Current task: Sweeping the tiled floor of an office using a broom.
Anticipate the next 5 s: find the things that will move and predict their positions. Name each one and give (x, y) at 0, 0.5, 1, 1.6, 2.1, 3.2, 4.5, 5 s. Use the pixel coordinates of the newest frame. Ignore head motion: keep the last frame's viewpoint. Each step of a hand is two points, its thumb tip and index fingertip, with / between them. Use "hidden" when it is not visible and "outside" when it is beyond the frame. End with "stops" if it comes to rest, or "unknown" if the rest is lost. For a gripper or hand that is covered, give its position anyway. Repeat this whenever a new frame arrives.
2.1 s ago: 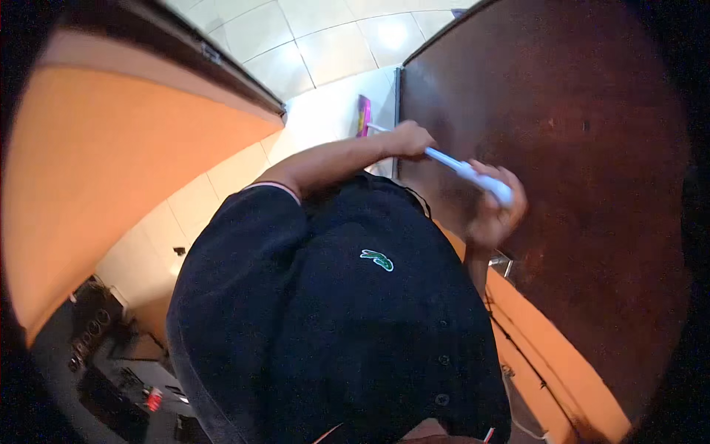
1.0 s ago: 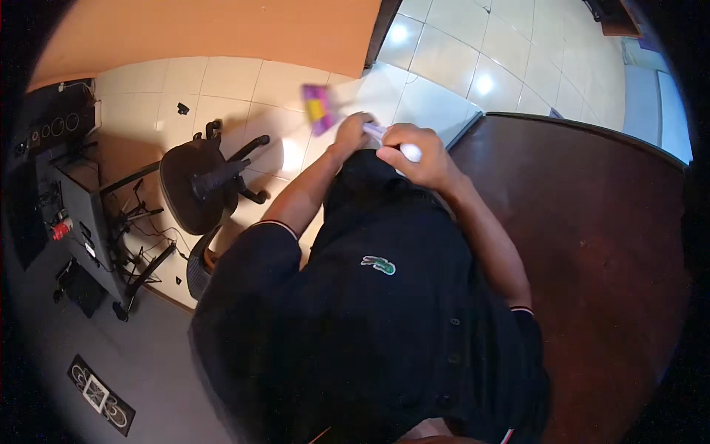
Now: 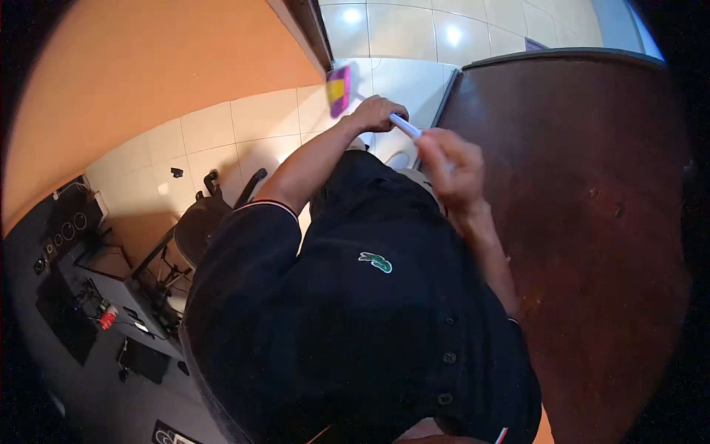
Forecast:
broom with pale blue handle and pink head: (380, 111) (424, 119) (454, 82) (450, 86) (440, 56) (484, 11) outside outside
left hand: (396, 122)/(404, 120) (436, 142)/(443, 138) (468, 114)/(470, 108) (456, 109)/(462, 105) (446, 84)/(450, 81) (480, 44)/(483, 43) (531, 13)/(537, 13) outside
right hand: (425, 145)/(423, 148) (517, 208)/(506, 204) (539, 197)/(515, 188) (564, 177)/(545, 161) (544, 137)/(529, 125) (515, 3)/(513, 5) unknown

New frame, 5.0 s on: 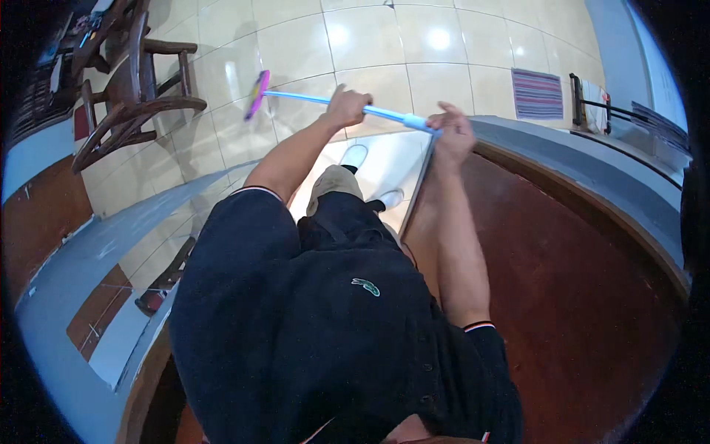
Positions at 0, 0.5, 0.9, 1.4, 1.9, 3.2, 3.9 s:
broom with pale blue handle and pink head: (346, 105) (386, 105) (374, 120) (430, 209) (401, 336) (393, 335) (392, 331)
left hand: (360, 111)/(366, 106) (409, 116)/(411, 105) (394, 128)/(395, 126) (426, 219)/(428, 217) (387, 311)/(389, 306) (383, 337)/(385, 331) (383, 335)/(382, 328)
right hand: (449, 107)/(442, 102) (443, 99)/(435, 100) (490, 153)/(478, 149) (499, 310)/(494, 294) (396, 403)/(411, 385) (345, 237)/(346, 224) (386, 277)/(397, 262)

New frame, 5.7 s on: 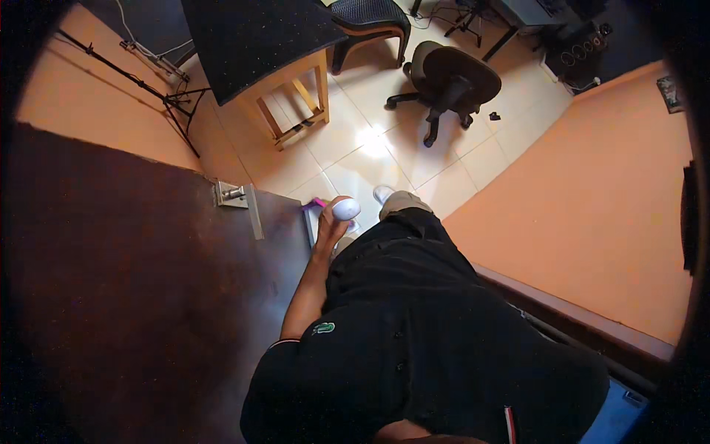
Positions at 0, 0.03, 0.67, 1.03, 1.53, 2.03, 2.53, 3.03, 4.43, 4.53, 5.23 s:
broom with pale blue handle and pink head: (335, 211) (335, 212) (330, 218) (324, 222) (324, 226) (334, 207) (329, 209) (312, 209) (291, 224) (301, 232) (243, 153)
dark brown wooden door: (139, 294) (139, 294) (139, 294) (139, 294) (139, 294) (139, 294) (139, 294) (128, 335) (180, 390) stops
left hand: (350, 205)/(350, 203) (350, 206)/(350, 204) (345, 222)/(346, 213) (331, 205)/(337, 209) (325, 187)/(330, 189) (345, 200)/(346, 199) (334, 205)/(326, 195) (213, 211)/(207, 203) (316, 211)/(314, 214) (324, 224)/(323, 225) (272, 142)/(271, 144)
right hand: (461, 303)/(457, 301) (461, 303)/(457, 301) (459, 156)/(460, 128) unknown

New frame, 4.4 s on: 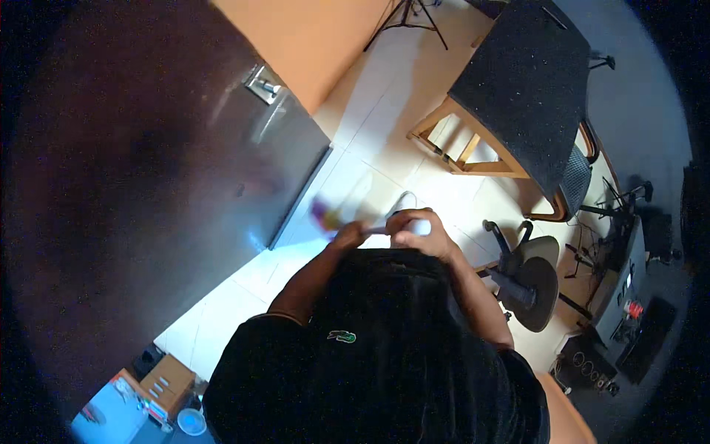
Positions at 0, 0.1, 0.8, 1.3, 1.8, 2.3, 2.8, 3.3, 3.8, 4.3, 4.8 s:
broom with pale blue handle and pink head: (357, 231) (353, 243) (419, 168) (338, 291) (336, 303) (312, 342) (311, 320) (313, 338) (365, 293) (428, 216) (472, 155)
left hand: (374, 232)/(370, 230) (365, 243)/(362, 241) (433, 173)/(429, 172) (354, 273)/(353, 269) (361, 276)/(357, 270) (329, 297)/(326, 292) (326, 281)/(322, 275) (329, 300)/(326, 294) (376, 264)/(375, 258) (406, 210)/(408, 199) (436, 163)/(437, 152)
right hand: (394, 242)/(397, 234) (424, 219)/(417, 220) (492, 244)/(493, 215) (408, 280)/(404, 271) (364, 348)/(356, 330) (355, 380)/(342, 352) (311, 353)/(314, 350) (336, 343)/(340, 337) (401, 395)/(395, 374) (501, 318)/(499, 288) (538, 230)/(556, 207)

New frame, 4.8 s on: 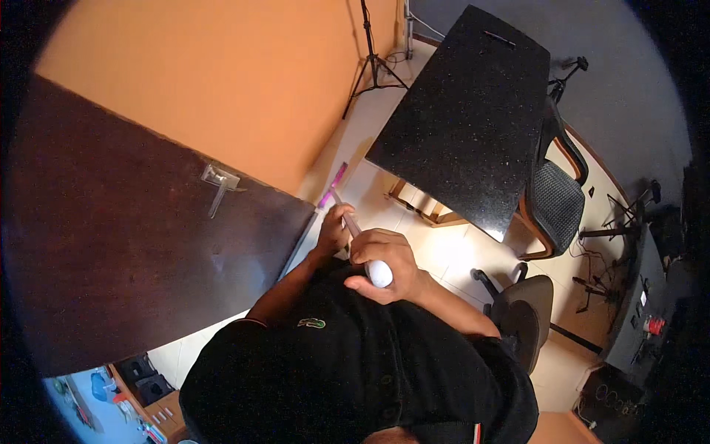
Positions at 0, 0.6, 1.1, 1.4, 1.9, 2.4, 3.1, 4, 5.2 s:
broom with pale blue handle and pink head: (345, 216) (336, 118) (351, 72) (358, 91) (355, 83) (350, 112) (354, 100) (322, 85) (340, 131)
left hand: (353, 224)/(351, 214) (361, 138)/(354, 139) (377, 104)/(374, 104) (372, 108)/(368, 110) (374, 105)/(371, 104) (368, 133)/(365, 129) (373, 124)/(371, 121) (356, 116)/(354, 111) (367, 140)/(361, 139)
right hand: (347, 279)/(360, 256) (321, 149)/(342, 133) (302, 88)/(319, 71) (338, 116)/(346, 108) (346, 94)/(351, 91) (359, 113)/(356, 125) (359, 82)/(357, 92) (324, 61)/(328, 77) (348, 126)/(354, 130)

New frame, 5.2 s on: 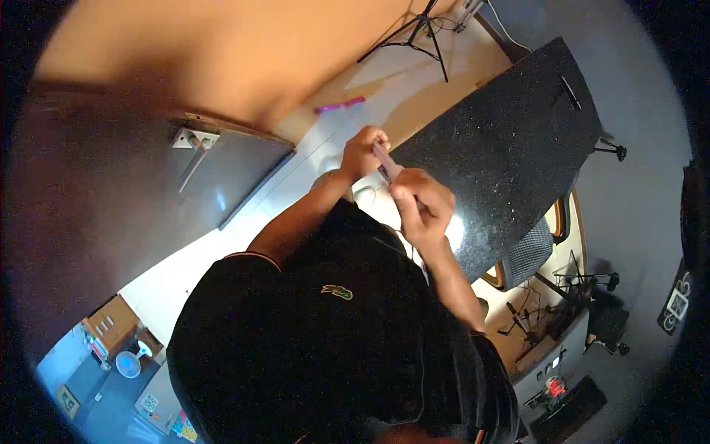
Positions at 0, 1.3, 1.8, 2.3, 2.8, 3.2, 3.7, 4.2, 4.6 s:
broom with pale blue handle and pink head: (369, 142) (323, 187) (312, 252) (294, 288) (313, 284) (307, 292) (260, 293) (284, 301) (275, 305)
left hand: (390, 145)/(383, 141) (355, 188)/(354, 180) (355, 235)/(346, 233) (332, 267)/(327, 266) (343, 274)/(342, 269) (349, 278)/(346, 270) (286, 273)/(283, 274) (330, 272)/(324, 269) (298, 290)/(293, 287)
right hand: (393, 186)/(396, 189) (310, 212)/(318, 206) (314, 312)/(317, 308) (320, 338)/(322, 337) (331, 321)/(334, 316) (337, 358)/(339, 349) (297, 304)/(299, 304) (296, 368)/(300, 360) (312, 307)/(316, 299)

